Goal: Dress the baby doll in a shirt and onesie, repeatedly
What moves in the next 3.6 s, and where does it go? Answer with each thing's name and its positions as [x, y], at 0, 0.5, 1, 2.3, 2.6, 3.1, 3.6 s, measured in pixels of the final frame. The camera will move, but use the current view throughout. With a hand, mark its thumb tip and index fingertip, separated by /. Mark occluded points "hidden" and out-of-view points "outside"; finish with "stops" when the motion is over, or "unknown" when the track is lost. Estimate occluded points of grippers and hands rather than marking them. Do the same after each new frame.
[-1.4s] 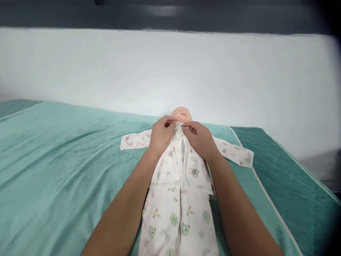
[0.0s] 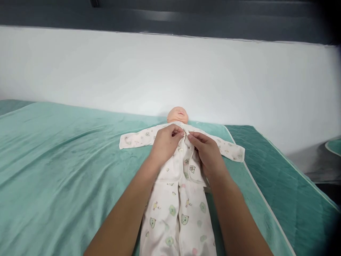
left hand: [183, 133]/[185, 135] [181, 134]/[182, 135] [183, 134]/[181, 135] [178, 152]/[175, 154] [182, 147]/[178, 149] [181, 149]/[181, 148] [181, 149]/[178, 149]
right hand: [189, 135]/[186, 134] [184, 139]/[184, 134] [178, 142]/[181, 135] [183, 146]/[186, 158] [183, 144]/[186, 156] [184, 145]/[184, 159] [185, 143]/[184, 154]

